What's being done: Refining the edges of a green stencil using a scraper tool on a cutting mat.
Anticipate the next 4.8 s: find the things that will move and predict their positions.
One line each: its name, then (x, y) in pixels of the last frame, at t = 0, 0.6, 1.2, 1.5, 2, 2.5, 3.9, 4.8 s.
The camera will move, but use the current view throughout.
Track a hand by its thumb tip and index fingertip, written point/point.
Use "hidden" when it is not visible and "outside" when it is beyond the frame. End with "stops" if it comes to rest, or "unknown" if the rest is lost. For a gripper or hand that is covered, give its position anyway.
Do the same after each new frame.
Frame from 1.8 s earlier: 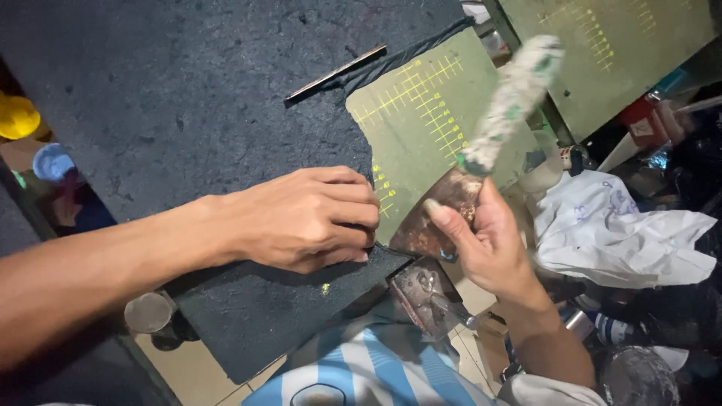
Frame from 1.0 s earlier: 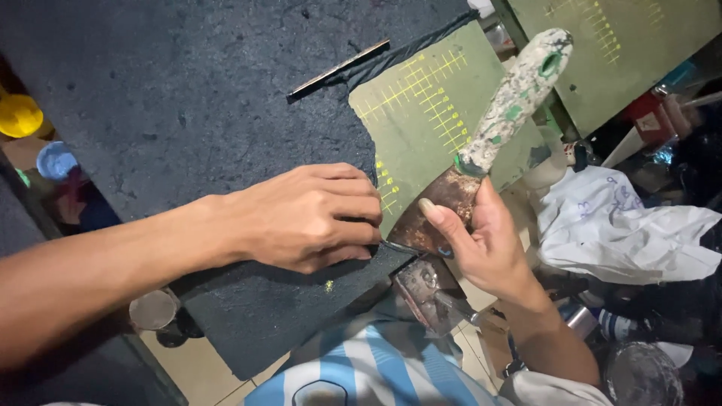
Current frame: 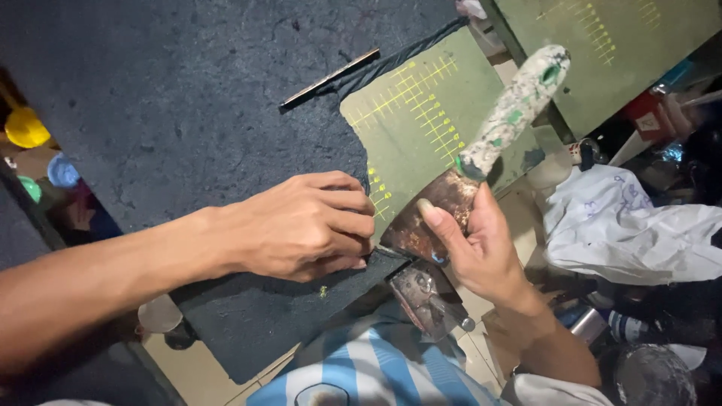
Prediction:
rusty scraper with speckled white-green handle: (478, 158) (464, 163) (467, 158) (472, 163) (471, 156) (468, 163) (485, 157) (456, 147)
left hand: (369, 263)/(353, 256) (370, 263)/(341, 244) (363, 323)/(351, 257) (369, 304)/(363, 262) (370, 290)/(358, 262) (373, 286)/(365, 258) (399, 224)/(388, 218) (389, 229)/(387, 217)
right hand: (428, 208)/(459, 218) (420, 223)/(462, 234) (422, 216)/(455, 220) (426, 223)/(469, 230) (422, 215)/(448, 221) (425, 225)/(471, 229) (425, 233)/(436, 214) (411, 234)/(428, 206)

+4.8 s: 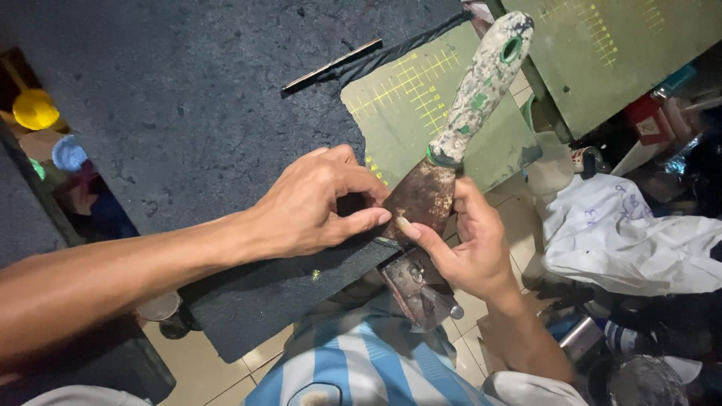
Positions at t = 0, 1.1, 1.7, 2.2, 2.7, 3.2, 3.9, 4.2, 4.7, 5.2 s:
rusty scraper with speckled white-green handle: (453, 140) (461, 151) (460, 141) (456, 142) (461, 143) (459, 150) (460, 143) (460, 150) (460, 153) (475, 173)
left hand: (385, 218)/(383, 207) (389, 223)/(392, 216) (386, 215)/(377, 214) (387, 218)/(377, 209) (389, 214)/(378, 213) (387, 222)/(382, 215) (386, 216)/(381, 211) (388, 223)/(380, 216) (388, 225)/(381, 216) (392, 230)/(381, 234)
right hand: (406, 225)/(424, 198) (415, 231)/(439, 218) (409, 217)/(433, 178) (413, 221)/(459, 171) (413, 219)/(463, 176) (416, 225)/(464, 183) (415, 218)/(465, 176) (418, 220)/(464, 181) (419, 228)/(459, 184) (421, 237)/(452, 209)

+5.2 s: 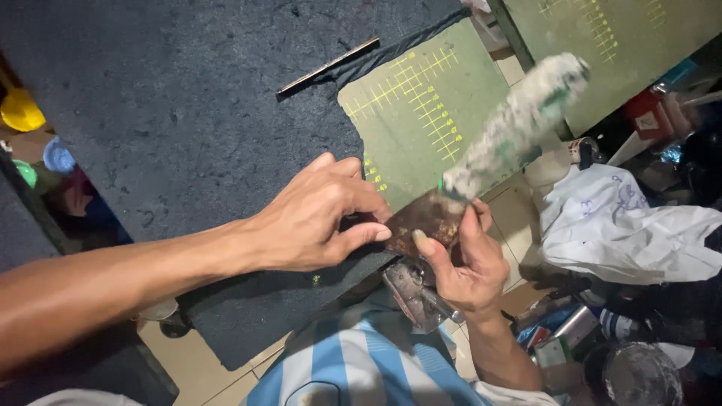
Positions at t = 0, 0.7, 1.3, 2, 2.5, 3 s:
rusty scraper with speckled white-green handle: (474, 173) (549, 185) (492, 163) (445, 142) (460, 148) (465, 162)
left hand: (391, 233)/(380, 236) (375, 289)/(391, 235) (379, 271)/(374, 260) (377, 273)/(370, 268) (381, 275)/(372, 267) (378, 273)/(368, 271)
right hand: (420, 237)/(451, 209) (459, 219)/(451, 208) (429, 216)/(437, 215) (400, 214)/(431, 179) (419, 211)/(441, 185) (416, 227)/(447, 212)

